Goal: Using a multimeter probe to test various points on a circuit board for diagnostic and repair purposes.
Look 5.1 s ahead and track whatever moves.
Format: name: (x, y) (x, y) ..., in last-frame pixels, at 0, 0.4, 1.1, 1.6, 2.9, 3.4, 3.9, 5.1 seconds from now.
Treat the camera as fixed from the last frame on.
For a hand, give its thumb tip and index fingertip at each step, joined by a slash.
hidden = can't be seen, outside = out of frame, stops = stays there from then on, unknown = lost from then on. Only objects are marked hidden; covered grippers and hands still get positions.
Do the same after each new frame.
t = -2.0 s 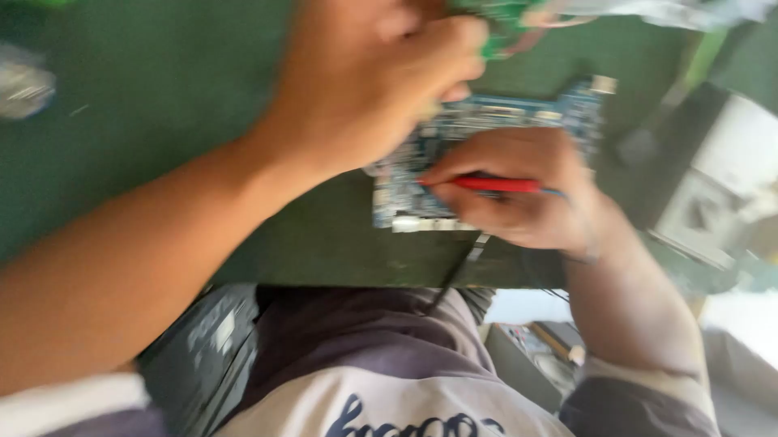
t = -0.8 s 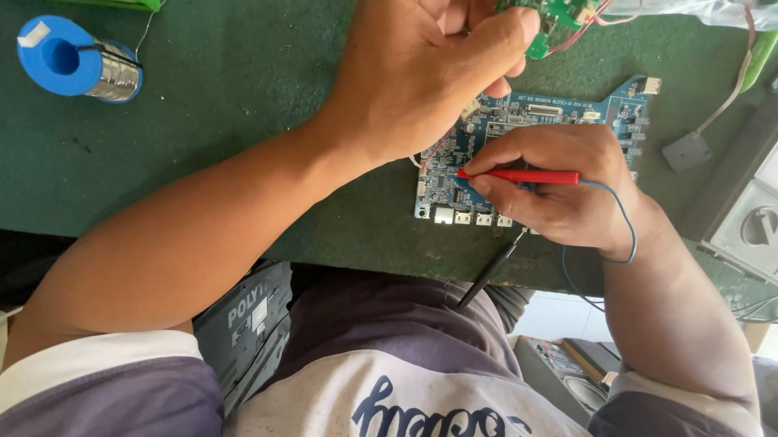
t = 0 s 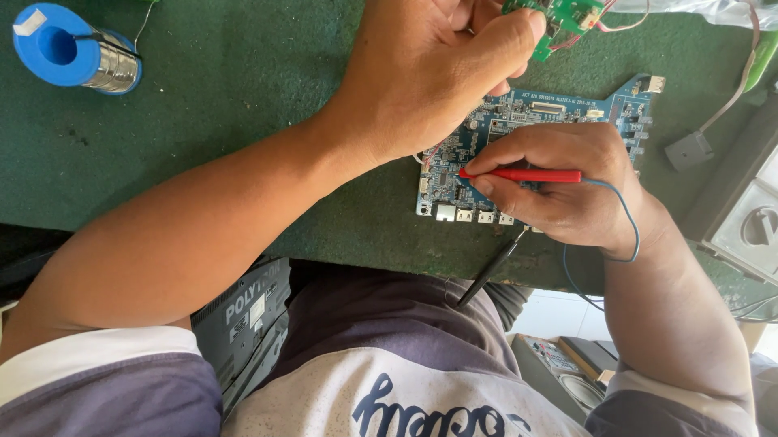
red multimeter probe: (525, 175) (524, 174) (526, 172) (527, 173) outside outside outside (530, 285)
small green circuit board: (557, 19) (557, 22) (556, 23) (558, 22) outside outside outside outside
left hand: (529, 25)/(487, 64) (524, 34)/(485, 55) (525, 35)/(488, 57) (528, 39)/(495, 49) outside outside outside outside
right hand: (481, 177)/(477, 171) (479, 175)/(476, 170) (480, 174)/(476, 171) (481, 178)/(472, 171) outside outside/(772, 45) outside (508, 281)/(514, 262)

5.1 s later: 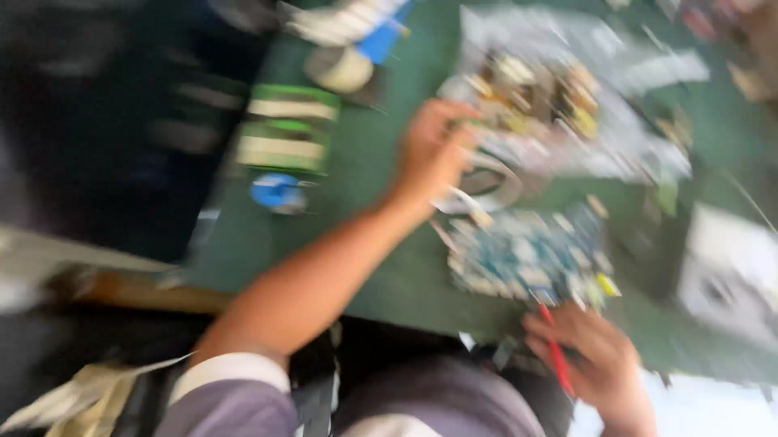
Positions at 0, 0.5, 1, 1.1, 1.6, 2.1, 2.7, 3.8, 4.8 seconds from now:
red multimeter probe: (556, 350) outside (617, 276) (600, 263) (525, 203) (458, 174) (449, 174) (514, 179) (505, 182)
small green circuit board: (468, 125) (472, 179) (525, 214) (533, 230) (488, 190) hidden hidden (473, 160) (476, 157)
grey power plug with cord: hidden hidden hidden hidden outside (665, 427) (716, 432) hidden hidden
left hand: (478, 139)/(481, 124) (481, 169)/(466, 176) (556, 232)/(568, 208) (567, 263)/(581, 237) (508, 206)/(509, 192) (444, 161)/(441, 175) (430, 172)/(431, 180) (510, 159)/(515, 152) (515, 156)/(514, 155)
right hand: (539, 349)/(538, 329) outside/(773, 359) (603, 279)/(629, 264) (590, 274)/(611, 251) outside (682, 423)/(686, 416) (717, 421)/(696, 426) unknown

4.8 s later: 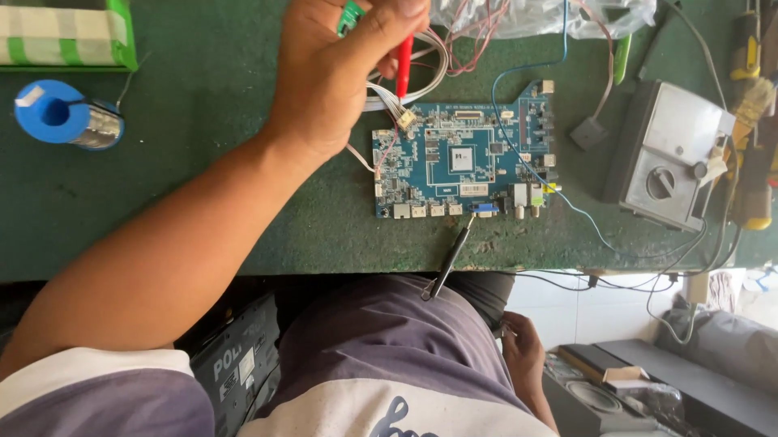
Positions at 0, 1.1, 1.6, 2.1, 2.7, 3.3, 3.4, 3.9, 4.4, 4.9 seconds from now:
red multimeter probe: (404, 61) hidden hidden (367, 65) (397, 54) (403, 61) (409, 73) (439, 96) (618, 183) (724, 234)
small green circuit board: (350, 17) hidden hidden (338, 50) (369, 60) (367, 67) (370, 67) (381, 67) (337, 25) (333, 13)
grey power plug with cord: hidden (639, 298) (629, 296) (660, 288) (661, 284) (669, 289) (688, 299) (688, 299) hidden hidden
right hand: (510, 333)/(503, 319) (627, 307)/(616, 309) (618, 309)/(612, 310) (644, 297)/(636, 297) (649, 289)/(638, 288) (662, 292)/(657, 291) (709, 309)/(706, 309) (449, 162)/(466, 130) (761, 256)/(748, 218) (686, 197)/(713, 194)

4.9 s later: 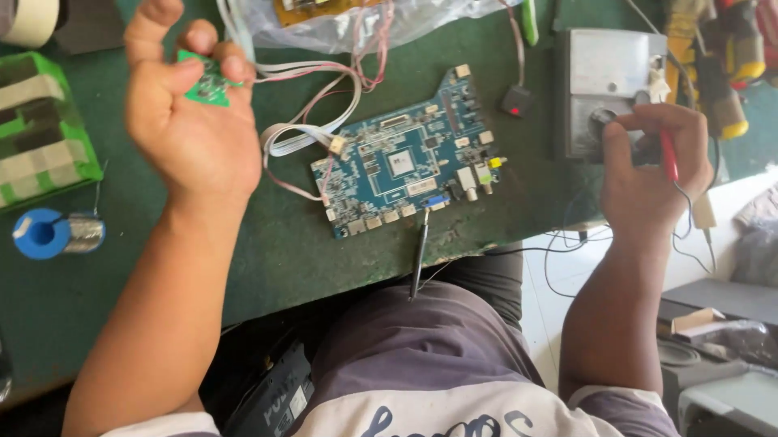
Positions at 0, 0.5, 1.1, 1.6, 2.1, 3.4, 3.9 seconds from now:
red multimeter probe: (667, 152) (667, 149) (640, 152) (635, 161) (631, 164) (633, 166) (637, 168)
small green circuit board: (209, 80) (206, 96) (244, 65) (251, 32) (255, 58) (251, 51) (242, 57)
multimeter selector knob: (604, 124) (614, 141) (600, 135) (596, 125) (594, 127) (597, 126) (601, 126)
left hand: (190, 71)/(173, 12) (231, 80)/(237, 83) (220, 47)/(189, 27) (252, 55)/(224, 10) (253, 69)/(227, 38) (244, 68)/(222, 25) (232, 63)/(214, 46)
right hand: (621, 127)/(641, 116) (612, 124)/(631, 122) (594, 118)/(610, 118) (609, 131)/(627, 119) (606, 127)/(624, 123) (610, 130)/(622, 125) (616, 129)/(627, 126)

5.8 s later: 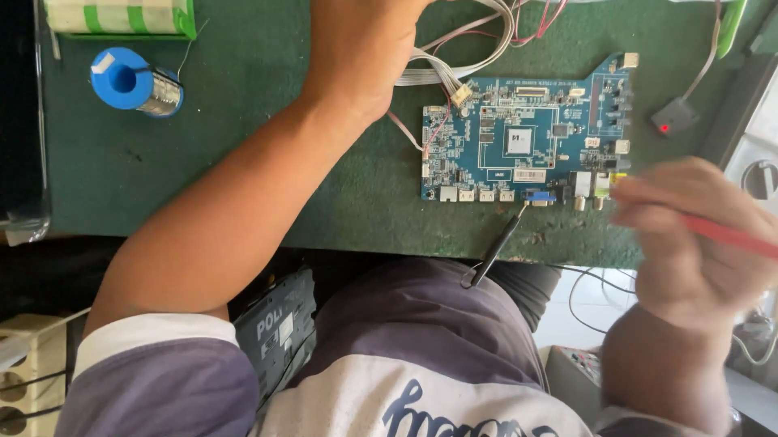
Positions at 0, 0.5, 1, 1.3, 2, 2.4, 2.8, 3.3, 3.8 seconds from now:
red multimeter probe: (711, 228) (527, 141) (496, 132) (491, 132) (493, 136) (496, 141) stops
right hand: (649, 200)/(622, 188) (484, 147)/(474, 134) (482, 140)/(469, 130) (477, 141)/(463, 128) (474, 138)/(466, 133) (477, 143)/(467, 140) (485, 152)/(491, 152) stops

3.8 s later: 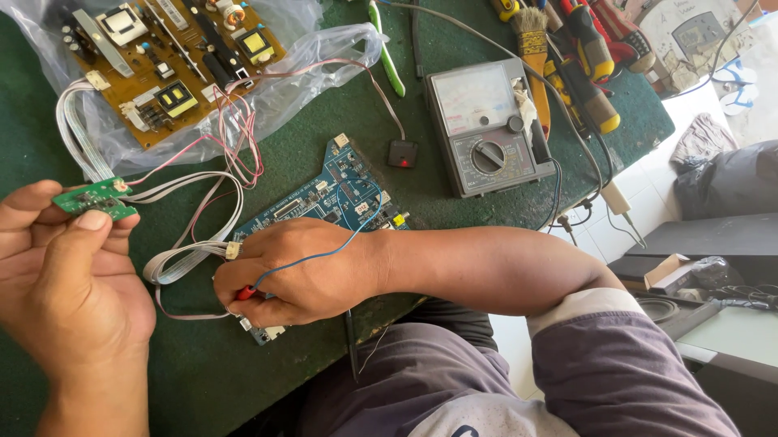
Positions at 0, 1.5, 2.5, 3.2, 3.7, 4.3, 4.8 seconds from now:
red multimeter probe: (246, 291) (233, 277) (210, 286) stops
small green circuit board: (97, 199) (105, 188) hidden (104, 193) (93, 200) (100, 200) (125, 225)
left hand: (97, 221)/(58, 189) (111, 211)/(63, 183) (103, 198)/(83, 213) (101, 211)/(66, 179) (85, 217)/(55, 181) (96, 210)/(60, 182) (98, 206)/(82, 226)
right hand: (234, 307)/(242, 301) (221, 312)/(221, 290) (195, 323)/(205, 299) (201, 323)/(223, 294) (200, 325)/(222, 296) (199, 325)/(220, 298) (199, 319)/(212, 296)

